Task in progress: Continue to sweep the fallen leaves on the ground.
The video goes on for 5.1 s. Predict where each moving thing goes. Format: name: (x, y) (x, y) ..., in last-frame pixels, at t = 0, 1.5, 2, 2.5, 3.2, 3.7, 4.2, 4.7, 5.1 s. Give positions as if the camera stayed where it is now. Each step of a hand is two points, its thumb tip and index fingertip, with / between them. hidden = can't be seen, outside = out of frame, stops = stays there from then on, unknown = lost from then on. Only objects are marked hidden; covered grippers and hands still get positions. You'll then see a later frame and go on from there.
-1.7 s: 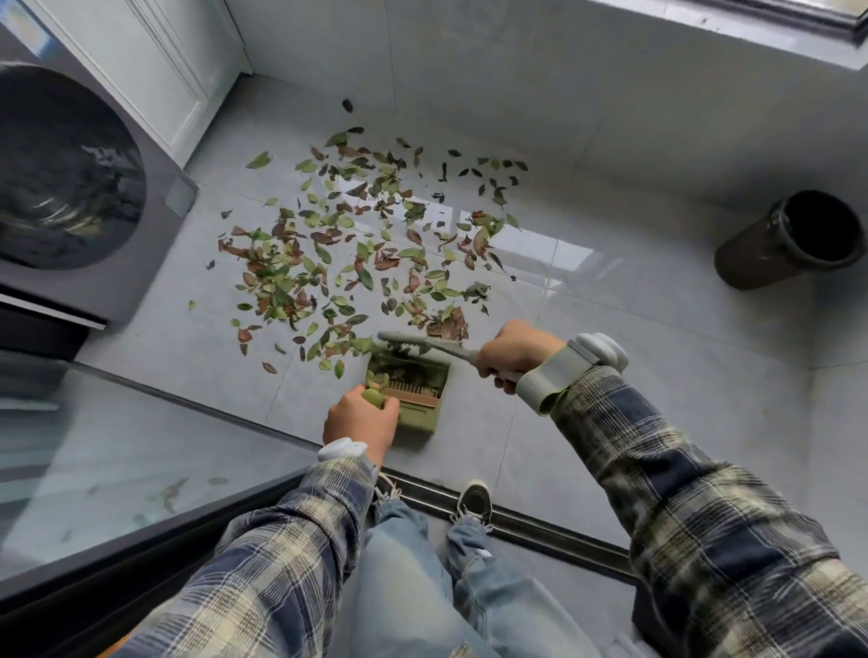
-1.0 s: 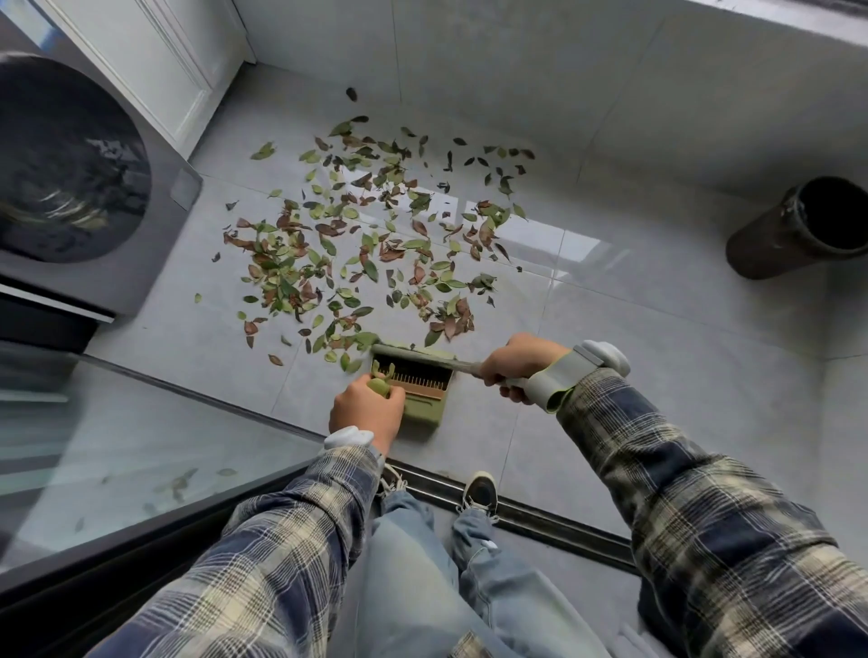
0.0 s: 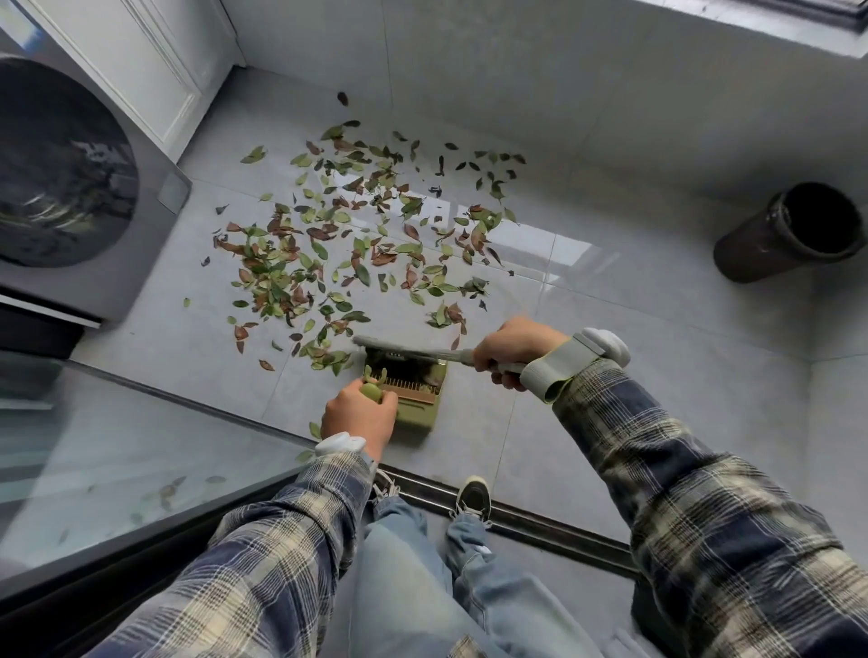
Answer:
green long-handled dustpan: (403, 389) (401, 392) (406, 411) (419, 412) (411, 405) (402, 402) (400, 356) (445, 289) (457, 252)
gray-green broom: (410, 350) (424, 336) (435, 328) (436, 365) (424, 380) (418, 383) (431, 323) (492, 224) (485, 198)
left hand: (385, 392)/(378, 400) (386, 396)/(379, 409) (376, 421)/(369, 433) (385, 425)/(379, 431) (380, 414)/(377, 418) (370, 414)/(373, 420) (374, 364)/(371, 380) (404, 294)/(404, 306) (425, 267)/(420, 273)
right hand: (485, 364)/(489, 366) (474, 405)/(478, 408) (489, 402)/(489, 410) (493, 397)/(498, 398) (498, 392)/(504, 390) (482, 424)/(489, 425) (509, 363)/(516, 366) (532, 279)/(541, 279) (515, 252)/(523, 256)

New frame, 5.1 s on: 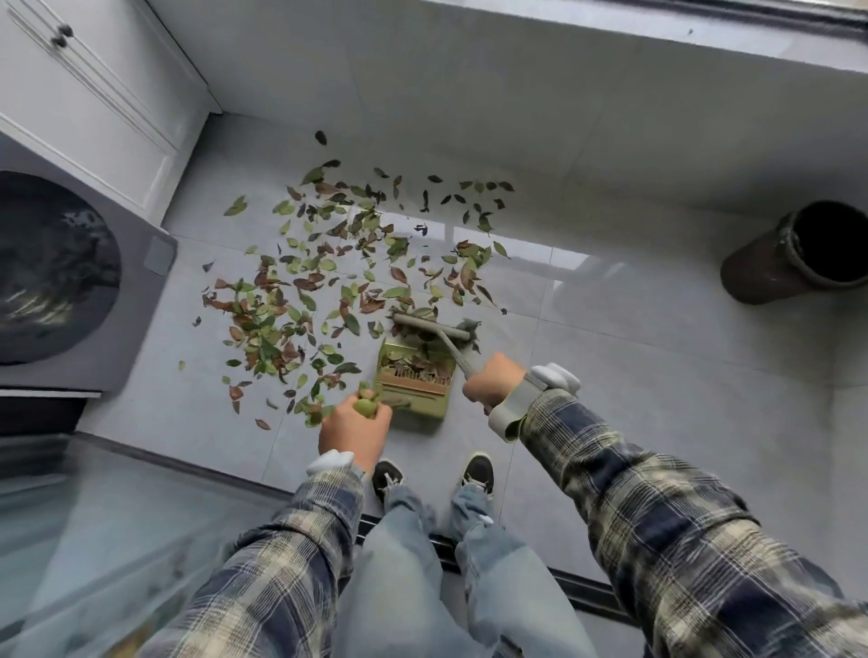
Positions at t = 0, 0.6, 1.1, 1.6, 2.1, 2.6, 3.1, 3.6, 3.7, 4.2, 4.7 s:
green long-handled dustpan: (414, 380) (403, 362) (400, 374) (399, 370) (398, 369) (398, 366) (399, 365) (399, 363) (399, 364) (407, 382) (414, 414)
gray-green broom: (437, 328) (421, 288) (408, 347) (422, 291) (403, 339) (419, 271) (406, 322) (418, 286) (415, 300) (413, 329) (472, 333)
left hand: (379, 403)/(375, 408) (378, 387)/(372, 396) (381, 388)/(374, 397) (382, 386)/(374, 397) (384, 384)/(376, 395) (385, 382)/(379, 395) (384, 382)/(379, 390) (385, 380)/(379, 393) (385, 380)/(379, 392) (382, 390)/(377, 398) (370, 426)/(363, 438)
right hand: (472, 386)/(480, 393) (474, 348)/(472, 349) (474, 391)/(479, 390) (477, 349)/(480, 352) (474, 367)/(479, 367) (472, 346)/(471, 349) (475, 358)/(477, 358) (465, 360)/(467, 362) (464, 376)/(467, 374) (486, 388)/(486, 389) (502, 404)/(504, 406)

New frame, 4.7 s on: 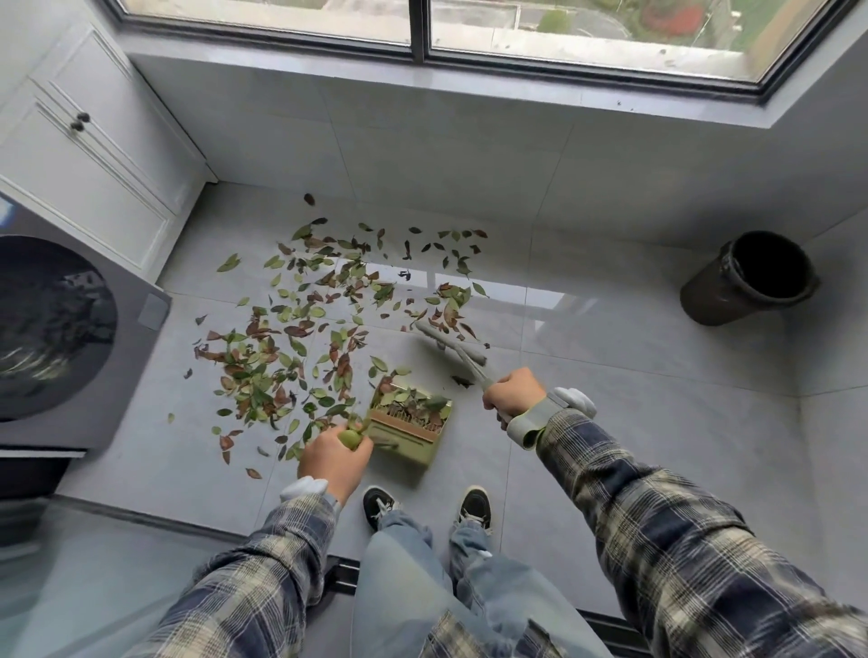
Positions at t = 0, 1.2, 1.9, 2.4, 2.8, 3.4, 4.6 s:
green long-handled dustpan: (407, 423) (408, 406) (403, 394) (407, 402) (398, 407) (394, 408) (412, 308)
gray-green broom: (454, 346) (427, 374) (417, 340) (422, 356) (412, 338) (407, 383) (439, 254)
left hand: (366, 436)/(360, 448) (377, 417)/(376, 429) (377, 403)/(374, 413) (379, 407)/(378, 420) (368, 423)/(367, 438) (363, 424)/(362, 439) (384, 317)/(378, 329)
right hand: (485, 407)/(488, 410) (486, 395)/(488, 393) (468, 388)/(473, 387) (492, 367)/(492, 365) (467, 390)/(466, 391) (487, 401)/(487, 388) (477, 292)/(483, 295)

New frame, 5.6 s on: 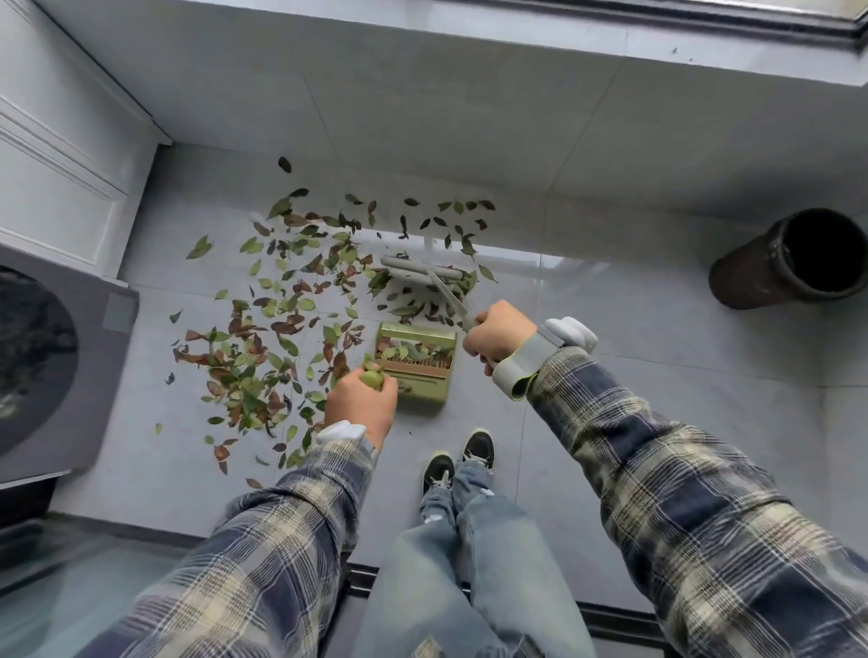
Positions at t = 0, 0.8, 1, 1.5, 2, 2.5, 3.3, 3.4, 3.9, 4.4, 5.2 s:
green long-handled dustpan: (414, 364) (408, 366) (407, 364) (407, 364) (404, 362) (408, 360) (413, 380) (413, 382) (416, 390) (426, 416) (440, 414)
gray-green broom: (429, 271) (414, 291) (420, 267) (406, 323) (432, 263) (417, 295) (414, 318) (418, 318) (425, 357) (488, 334) (478, 357)
left hand: (386, 376)/(382, 386) (392, 374)/(389, 384) (391, 371)/(387, 384) (391, 370)/(386, 378) (389, 369)/(386, 374) (392, 367)/(385, 383) (388, 385)/(386, 397) (385, 391)/(384, 401) (375, 404)/(372, 419) (385, 428)/(380, 437) (408, 422)/(397, 435)
right hand: (473, 345)/(471, 349) (480, 352)/(477, 353) (465, 356)/(461, 354) (477, 370)/(475, 369) (465, 357)/(462, 359) (474, 343)/(476, 343) (484, 391)/(482, 390) (476, 399)/(476, 396) (498, 413)/(494, 409) (520, 427)/(520, 428) (508, 433)/(514, 434)

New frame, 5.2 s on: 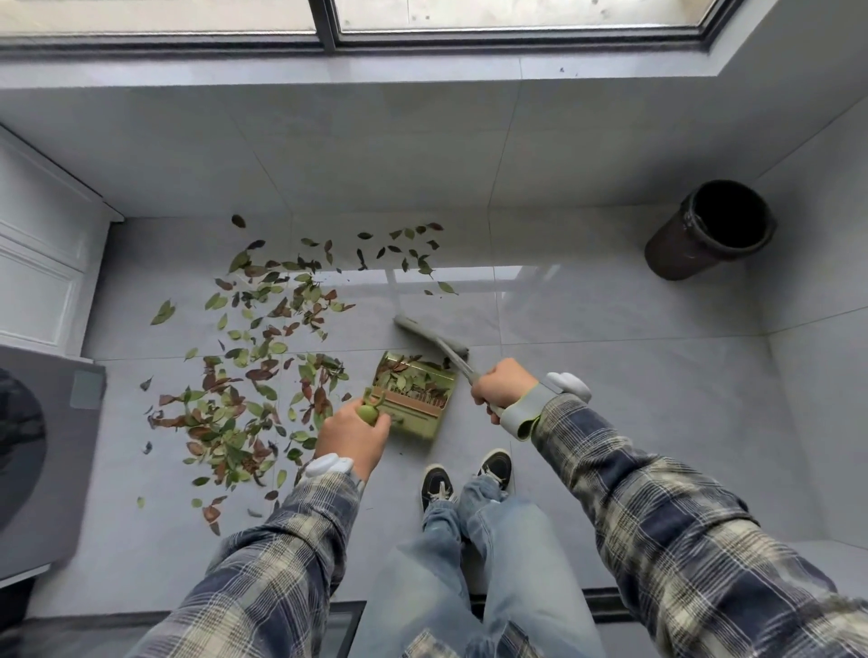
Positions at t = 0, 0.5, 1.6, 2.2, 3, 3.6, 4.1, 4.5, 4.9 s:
green long-handled dustpan: (411, 397) (410, 401) (414, 317) (427, 235) (414, 222) stops
gray-green broom: (435, 339) (429, 345) (431, 246) (443, 180) (421, 153) (411, 188) (410, 152) (413, 189) (409, 157)
left hand: (382, 410)/(374, 424) (384, 412)/(376, 418) (389, 318)/(385, 329) (401, 245)/(400, 262) (400, 238)/(398, 252) (401, 235)/(400, 246) stops
right hand: (475, 402)/(481, 402) (474, 398)/(479, 395) (507, 277)/(508, 277) (478, 214)/(482, 216) (463, 181)/(464, 186) (466, 226)/(468, 231) (469, 190)/(470, 197) (480, 210)/(482, 217) (485, 197)/(482, 206)

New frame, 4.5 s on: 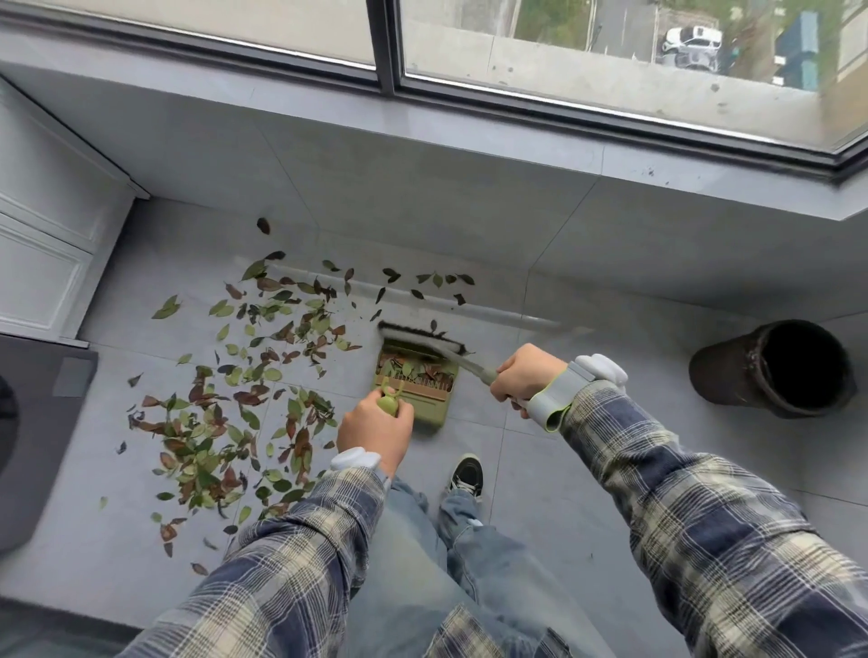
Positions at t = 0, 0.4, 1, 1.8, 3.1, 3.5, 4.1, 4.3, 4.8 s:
green long-handled dustpan: (415, 384) (418, 388) (420, 394) (410, 388) (417, 382) (419, 384) (416, 396) (410, 406) (402, 417)
gray-green broom: (426, 341) (429, 309) (440, 348) (425, 334) (461, 268) (456, 304) (439, 347) (430, 349) (415, 389)
left hand: (398, 402)/(394, 420) (397, 405)/(394, 424) (399, 406)/(393, 424) (396, 401)/(392, 414) (401, 394)/(398, 409) (400, 398)/(397, 412) (397, 402)/(392, 416) (384, 420)/(379, 438) (379, 421)/(378, 436)
right hand: (499, 395)/(501, 394) (508, 387)/(503, 390) (521, 383)/(525, 383) (490, 378)/(494, 379) (485, 365)/(485, 364) (510, 345)/(516, 347) (499, 389)/(505, 390) (485, 400)/(489, 400) (507, 424)/(511, 424)

